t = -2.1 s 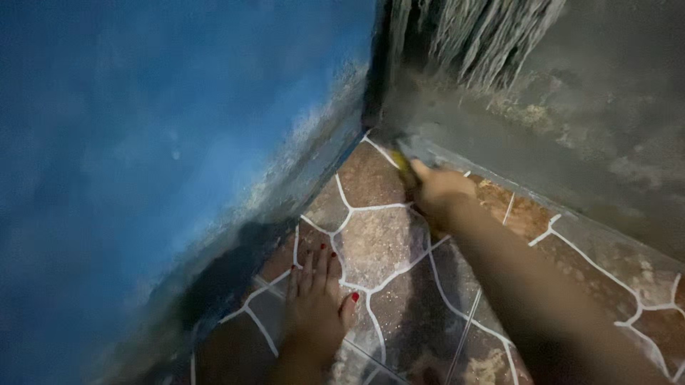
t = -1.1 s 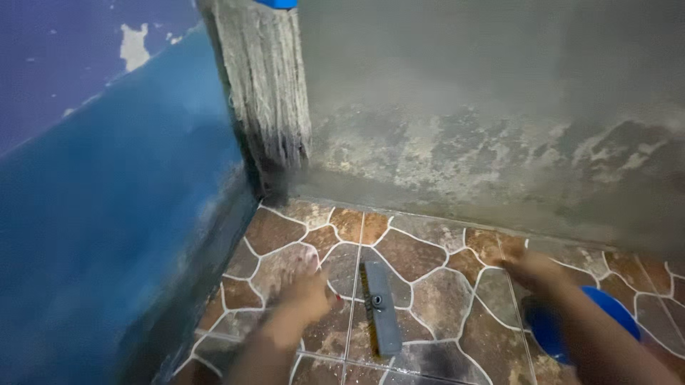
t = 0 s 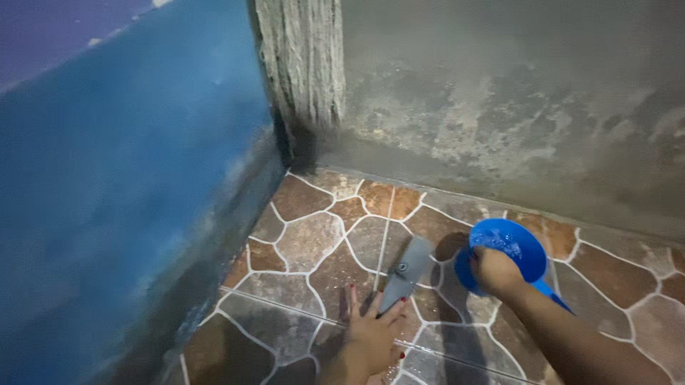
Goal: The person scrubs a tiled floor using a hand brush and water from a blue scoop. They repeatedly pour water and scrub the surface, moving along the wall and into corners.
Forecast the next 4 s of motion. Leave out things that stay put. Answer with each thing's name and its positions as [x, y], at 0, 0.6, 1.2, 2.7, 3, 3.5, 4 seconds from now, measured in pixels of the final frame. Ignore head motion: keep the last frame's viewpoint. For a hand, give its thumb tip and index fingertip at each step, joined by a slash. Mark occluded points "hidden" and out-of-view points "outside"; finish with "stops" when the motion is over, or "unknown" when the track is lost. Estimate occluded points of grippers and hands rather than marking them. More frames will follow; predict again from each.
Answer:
grey scrub brush: [405, 274] [389, 278] [392, 282] [367, 286] [326, 261] [290, 201] [304, 220]
blue plastic water scoop: [503, 258] [475, 250] stops
left hand: [402, 356]/[406, 320] [360, 301]/[361, 286] [299, 232]/[308, 232] [288, 273]/[284, 270] [278, 280]/[269, 261] [274, 278]/[258, 255] [282, 263]/[263, 243]
right hand: [475, 260]/[476, 257] [480, 219]/[468, 224] [428, 196]/[424, 194] [374, 306]/[368, 284] [323, 258]/[337, 250] [296, 214]/[289, 200] [315, 242]/[305, 227]

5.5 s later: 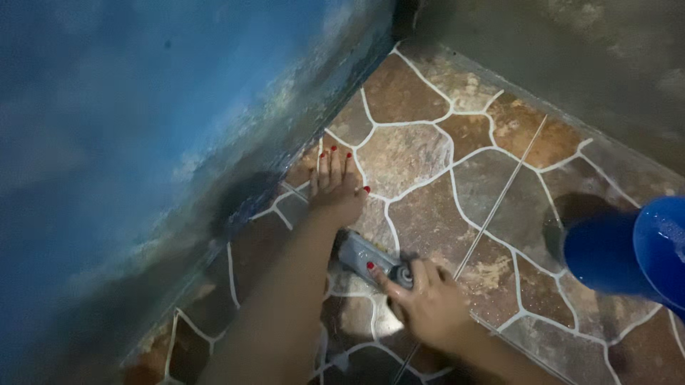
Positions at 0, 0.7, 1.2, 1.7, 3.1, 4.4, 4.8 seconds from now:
grey scrub brush: [390, 273] [434, 192] [512, 138] [387, 145] [234, 329] [421, 207] [340, 373]
left hand: [363, 188]/[346, 154] [365, 177]/[349, 152] [367, 174]/[350, 153] [334, 177]/[331, 157] [301, 384]/[216, 348] outside/[216, 355] [250, 382]/[217, 352]
right hand: [398, 292]/[375, 264] [431, 201]/[447, 186] [491, 163]/[505, 133] [379, 169]/[387, 154] [258, 333]/[241, 311] [404, 240]/[411, 190] outside/[332, 369]

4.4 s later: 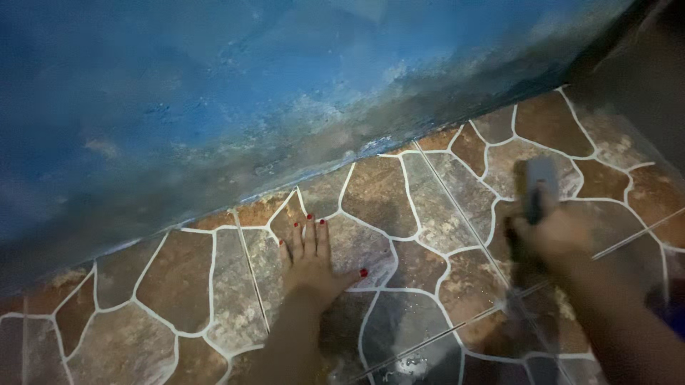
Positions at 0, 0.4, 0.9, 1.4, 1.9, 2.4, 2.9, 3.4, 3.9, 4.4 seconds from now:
grey scrub brush: [537, 203] [396, 296] [558, 201] [329, 208] [511, 162] [500, 225] [519, 213] [454, 180] [309, 227] [327, 219]
left hand: [365, 276]/[320, 220] [331, 256]/[320, 221] [329, 258]/[321, 222] [314, 254]/[296, 227] [313, 252]/[295, 226] [314, 250]/[295, 224] [315, 253]/[297, 227] [311, 252]/[298, 226] [169, 316]/[176, 305] [118, 361]/[109, 313]
right hand: [505, 225]/[534, 186] [419, 327]/[391, 290] [524, 211]/[558, 187] [332, 225]/[319, 198] [490, 181]/[515, 157] [485, 256]/[494, 247] [506, 249]/[518, 228] [441, 201]/[447, 177] [303, 247]/[306, 231] [298, 241]/[319, 210]

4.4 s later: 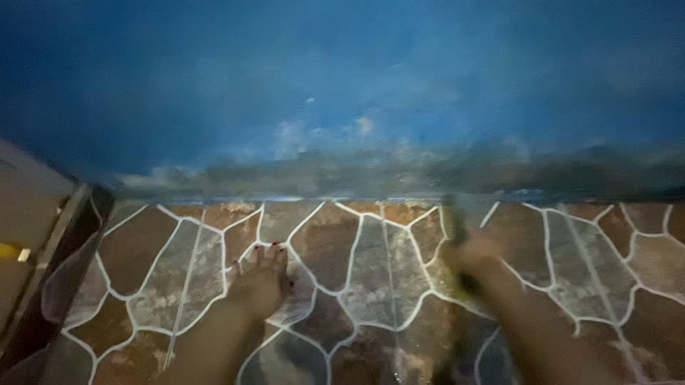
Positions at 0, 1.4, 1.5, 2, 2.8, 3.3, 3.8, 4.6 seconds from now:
grey scrub brush: [462, 241] [346, 302] [369, 306] [520, 349] stops
blue plastic water scoop: hidden hidden hidden hidden outside [632, 291] [575, 280] [575, 280]
left hand: [283, 287]/[283, 247] [306, 277]/[305, 248] [308, 276]/[306, 248] [379, 304]/[372, 267] [504, 335]/[472, 278] [456, 382]/[425, 321] [421, 374]/[388, 321] [369, 363]/[339, 310]
right hand: [444, 249]/[466, 230] [324, 332]/[334, 305] [352, 333]/[361, 310] [561, 356]/[570, 311] outside [602, 312]/[608, 314] [602, 266]/[590, 263] [496, 263]/[502, 211]

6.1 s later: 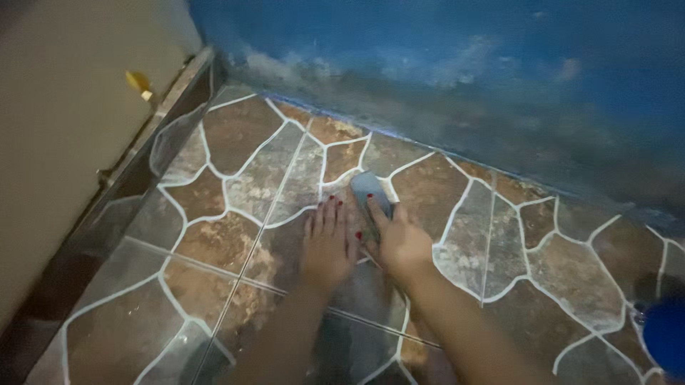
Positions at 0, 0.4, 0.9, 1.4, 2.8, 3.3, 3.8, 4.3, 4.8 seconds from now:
grey scrub brush: [380, 214] [519, 218] [532, 212] [395, 183] [583, 257] [415, 265] [526, 205] [359, 175] [318, 164]
left hand: [355, 238]/[341, 204] [345, 237]/[339, 204] [345, 235]/[339, 202] [343, 234]/[336, 202] [344, 235]/[336, 203] [341, 232]/[334, 202] [338, 230]/[332, 199] [310, 228]/[299, 196] [261, 228]/[250, 204]
right hand: [371, 239]/[378, 198] [495, 229]/[522, 214] [507, 211]/[533, 217] [380, 209]/[395, 175] [547, 268]/[576, 247] [406, 299]/[411, 256] [498, 219]/[525, 193] [352, 193]/[357, 173] [332, 181]/[335, 168]

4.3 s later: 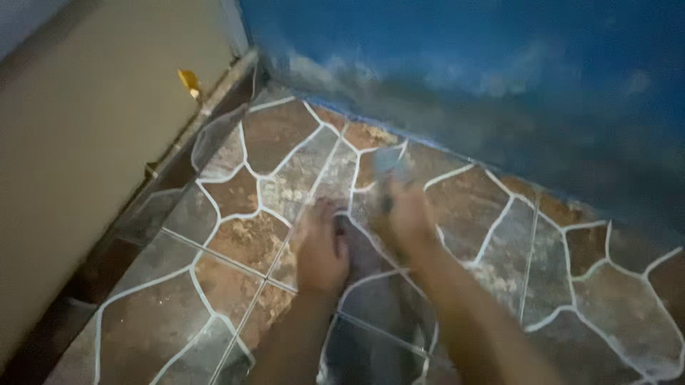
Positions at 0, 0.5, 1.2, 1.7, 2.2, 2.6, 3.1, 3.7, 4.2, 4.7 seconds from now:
grey scrub brush: [393, 187] [360, 175] [253, 244] [300, 116] [230, 191] [289, 106] [237, 193] [259, 152] [300, 161] [271, 231]
left hand: [337, 237]/[328, 204] [289, 234]/[279, 208] [216, 257]/[192, 237] [218, 249]/[189, 231] [213, 246]/[182, 228] [211, 240]/[180, 224] [210, 240]/[169, 221] [205, 241]/[164, 221] [206, 239]/[180, 221] [197, 245]/[182, 223]
right hand: [381, 205]/[388, 184] [362, 191]/[366, 178] [275, 273]/[257, 240] [289, 140]/[290, 106] [244, 217]/[232, 196] [277, 127]/[281, 98] [255, 215]/[234, 199] [252, 180]/[256, 170] [307, 192]/[297, 169] [290, 266]/[267, 232]

